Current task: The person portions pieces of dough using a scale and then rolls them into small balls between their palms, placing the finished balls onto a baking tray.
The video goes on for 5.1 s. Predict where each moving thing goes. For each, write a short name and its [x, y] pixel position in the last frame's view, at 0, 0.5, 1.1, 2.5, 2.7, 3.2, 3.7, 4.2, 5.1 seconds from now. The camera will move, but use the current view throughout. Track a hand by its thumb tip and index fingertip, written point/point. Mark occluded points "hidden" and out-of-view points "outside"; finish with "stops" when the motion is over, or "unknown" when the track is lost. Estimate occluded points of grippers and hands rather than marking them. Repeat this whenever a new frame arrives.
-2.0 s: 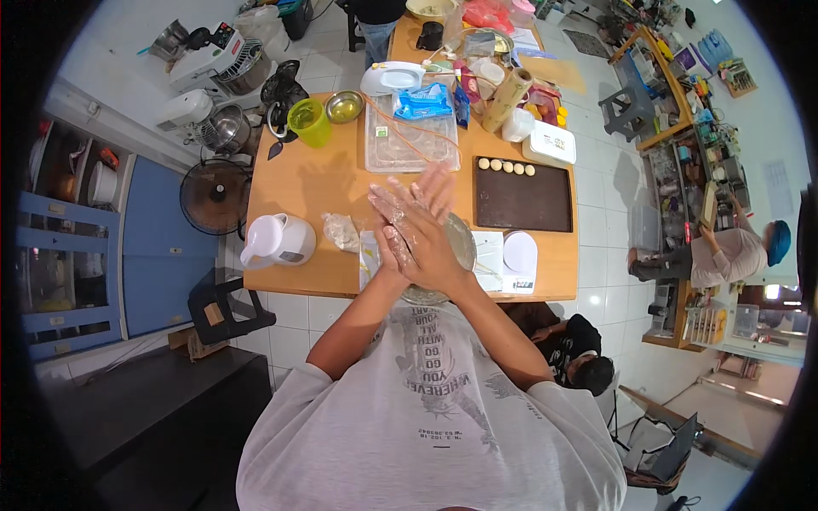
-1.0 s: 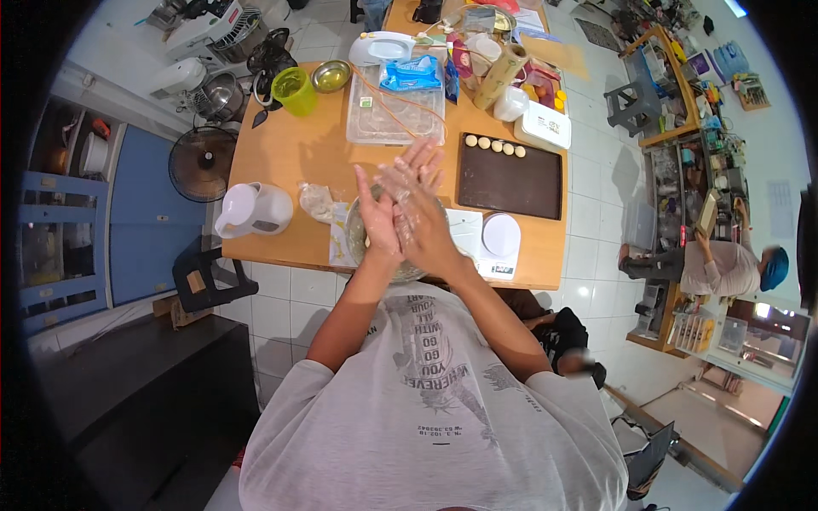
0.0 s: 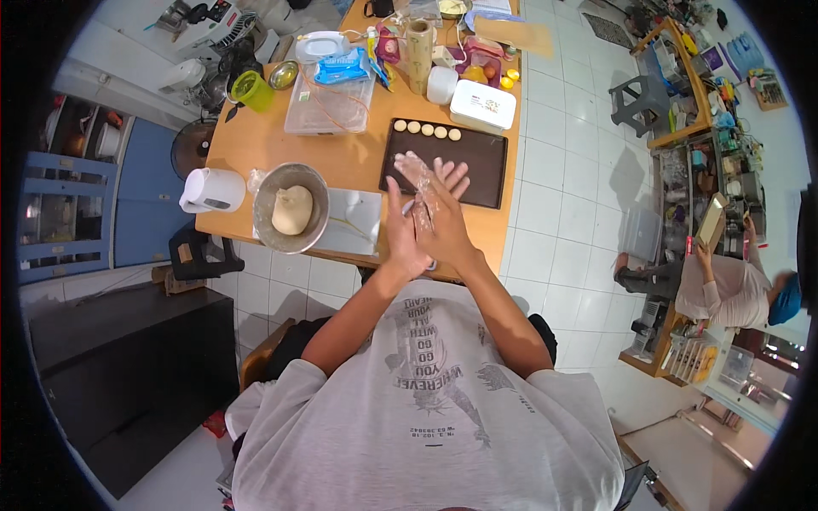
small dough ball: hidden [451, 235] [455, 239] [470, 137] stops
left hand: [385, 174]/[446, 157] [409, 184]/[472, 170] [426, 196]/[463, 196] [446, 180]/[447, 167] [445, 180]/[447, 167] [446, 181]/[449, 165] [440, 190]/[439, 180] [428, 219]/[432, 208] [276, 184]/[276, 177]
right hand: [408, 197]/[394, 166] [479, 199]/[463, 169] [448, 247]/[449, 231] [465, 150]/[474, 139] [464, 150]/[474, 143] [464, 149]/[475, 138] [459, 190]/[469, 178] [453, 222]/[452, 214] [292, 187]/[303, 184]

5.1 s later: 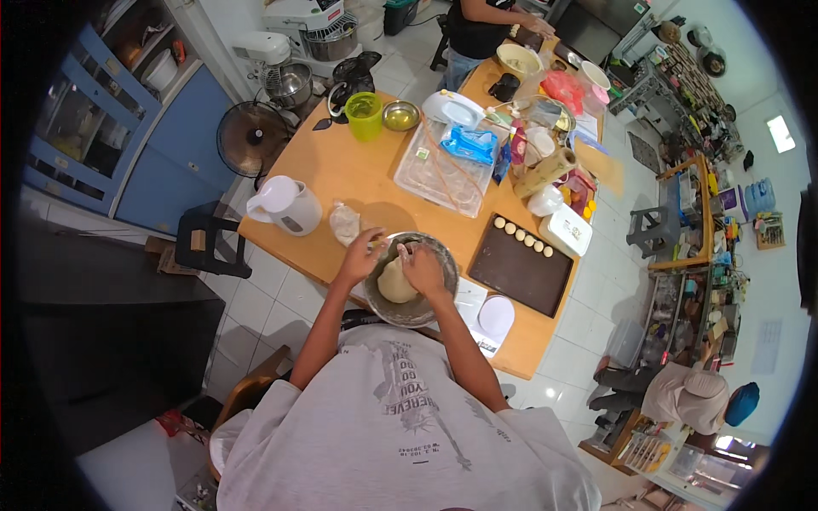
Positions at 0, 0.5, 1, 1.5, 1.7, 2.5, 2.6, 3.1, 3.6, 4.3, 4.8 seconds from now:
small dough piece: hidden hidden hidden hidden hidden [419, 297] [420, 299] [440, 282] [417, 272] [480, 289] [504, 318]
left hand: [385, 240]/[383, 231] [395, 245]/[396, 237] [407, 275]/[411, 230] [418, 288]/[422, 262] [415, 286]/[422, 265] [419, 289]/[429, 268] [419, 289]/[429, 268] [419, 290]/[428, 259] [407, 268]/[420, 259] [473, 297]/[473, 271] [493, 323]/[492, 307]
right hand: [402, 250]/[408, 249] [410, 296]/[405, 278] [421, 278]/[413, 266] [423, 282]/[417, 267] [421, 286]/[415, 271] [420, 305]/[419, 290] [419, 306]/[420, 291] [426, 290]/[435, 270] [420, 282]/[429, 262] [479, 303]/[487, 285] [502, 329]/[508, 319]

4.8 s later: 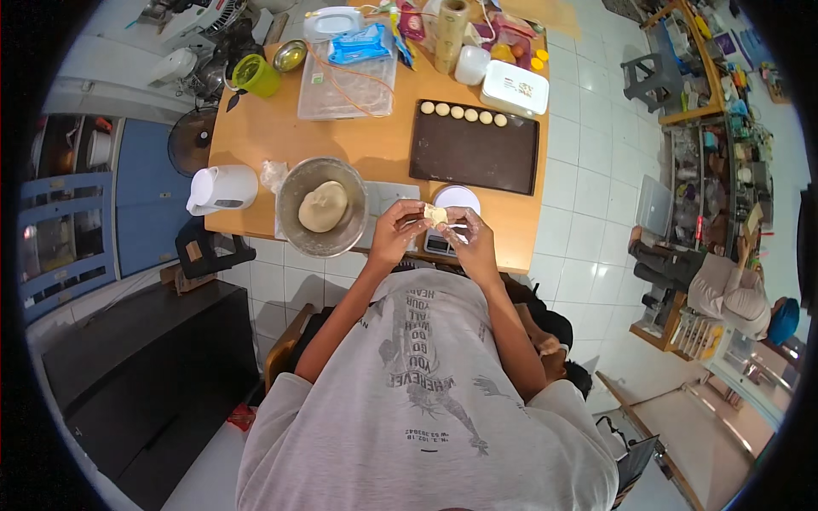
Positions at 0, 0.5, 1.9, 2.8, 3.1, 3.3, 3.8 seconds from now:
small dough piece: [436, 215] [463, 220] [453, 210] stops
left hand: [428, 224]/[423, 206] [461, 231]/[459, 217] [430, 211]/[435, 206] [431, 207]/[434, 202] [431, 202]/[433, 195] [436, 205]/[437, 199] [437, 218]/[436, 211]
right hand: [439, 228]/[445, 214] [466, 226]/[467, 216] [508, 219]/[501, 217] [481, 205]/[473, 206] [474, 200]/[466, 200] [467, 201]/[462, 199] [455, 216]/[448, 200]

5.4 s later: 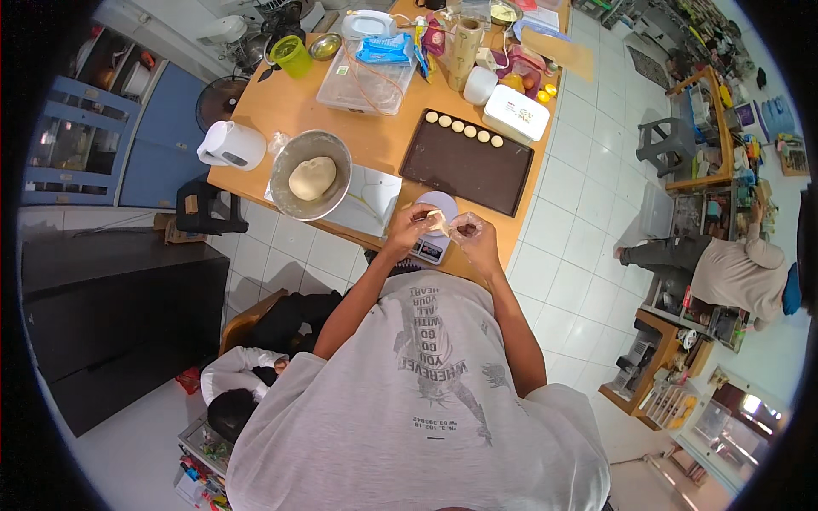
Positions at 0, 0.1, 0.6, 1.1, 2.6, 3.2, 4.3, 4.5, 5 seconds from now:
tiny dough scrap: hidden hidden [465, 224] [460, 231] [477, 222] [470, 225] [448, 229] [452, 226] [439, 229]
left hand: [438, 219]/[440, 213] [438, 218]/[441, 211] [440, 218]/[447, 212] [446, 220]/[445, 205] [419, 196]/[421, 190] [406, 202]/[409, 198] [444, 230]/[441, 230] [445, 230]/[442, 230] [437, 229]/[437, 226]
right hand: [449, 231]/[452, 227] [450, 232]/[453, 227] [468, 224]/[472, 220] [453, 233]/[456, 228] [478, 223]/[476, 218] [469, 230]/[467, 222] [452, 226]/[452, 224] [457, 222]/[454, 222] [444, 230]/[444, 225]

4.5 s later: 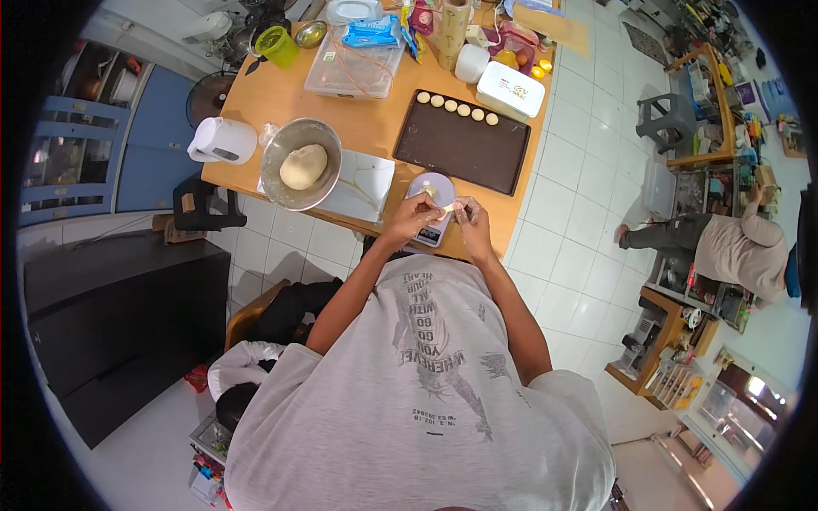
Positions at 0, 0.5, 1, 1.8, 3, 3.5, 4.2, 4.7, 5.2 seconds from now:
tiny dough scrap: [447, 208] [435, 211] [419, 203] [392, 191] [355, 183] [358, 180] [356, 180] [363, 182] hidden
left hand: [441, 212]/[437, 213] [432, 212]/[433, 208] [408, 205]/[411, 205] [388, 196]/[391, 193] [356, 181]/[358, 184] [359, 178]/[361, 181] [356, 179]/[360, 182] [363, 181]/[367, 181] [317, 164]/[313, 157]
right hand: [453, 204]/[450, 204] [440, 212]/[439, 207] [434, 202]/[435, 199] [395, 195]/[396, 186] [438, 196]/[438, 192] [438, 204]/[438, 195] [439, 200]/[439, 183] [446, 188]/[445, 181] [459, 201]/[457, 192]

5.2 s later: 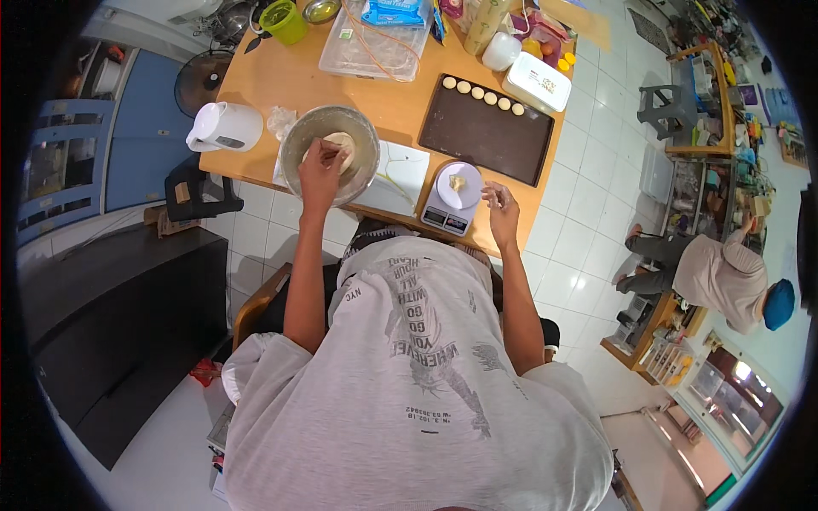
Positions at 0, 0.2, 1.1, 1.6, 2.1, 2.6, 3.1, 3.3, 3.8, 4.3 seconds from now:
small dough piece: [456, 183] [456, 183] [461, 183] [415, 205] [355, 158] hidden hidden hidden [238, 129] [259, 132]
left hand: [345, 154]/[340, 147] [340, 164]/[341, 157] [427, 181]/[429, 173] [393, 142]/[440, 146] [335, 105]/[400, 104] [239, 131]/[299, 75] [178, 132]/[259, 43] [198, 122]/[278, 42] [169, 127]/[251, 25] [183, 137]/[261, 36]
right hand: [489, 192]/[486, 183] [485, 197]/[482, 189] [457, 190]/[458, 175] [415, 210]/[415, 190] [377, 113]/[413, 62] [225, 137]/[263, 68] [240, 117]/[287, 50] [241, 134]/[295, 67] [221, 134]/[285, 39] [267, 104]/[323, 43]

